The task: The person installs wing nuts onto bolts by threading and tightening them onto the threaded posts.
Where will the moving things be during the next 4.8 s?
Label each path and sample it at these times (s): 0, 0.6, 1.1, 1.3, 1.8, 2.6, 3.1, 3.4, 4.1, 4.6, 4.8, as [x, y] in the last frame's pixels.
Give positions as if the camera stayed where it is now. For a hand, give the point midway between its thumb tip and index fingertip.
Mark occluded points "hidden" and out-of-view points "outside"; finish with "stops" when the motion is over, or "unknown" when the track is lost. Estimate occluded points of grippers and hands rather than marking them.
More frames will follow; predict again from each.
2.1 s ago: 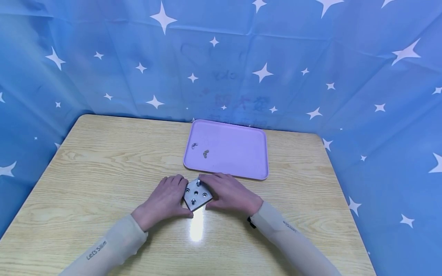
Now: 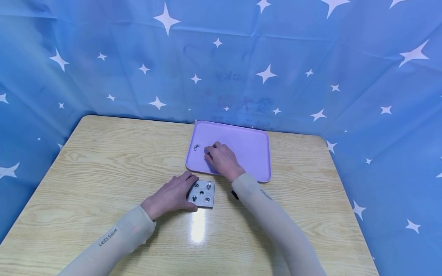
square metal plate with bolts: [202, 194] [202, 194] [204, 195] [208, 198] [215, 198] stops
small metal wing nut: hidden [210, 156] [217, 168] [222, 173] [228, 188] [222, 189] stops
left hand: [203, 195] [203, 194] [205, 196] [209, 198] [217, 198] stops
right hand: [210, 154] [213, 156] [219, 169] [223, 174] [231, 189] [227, 192] stops

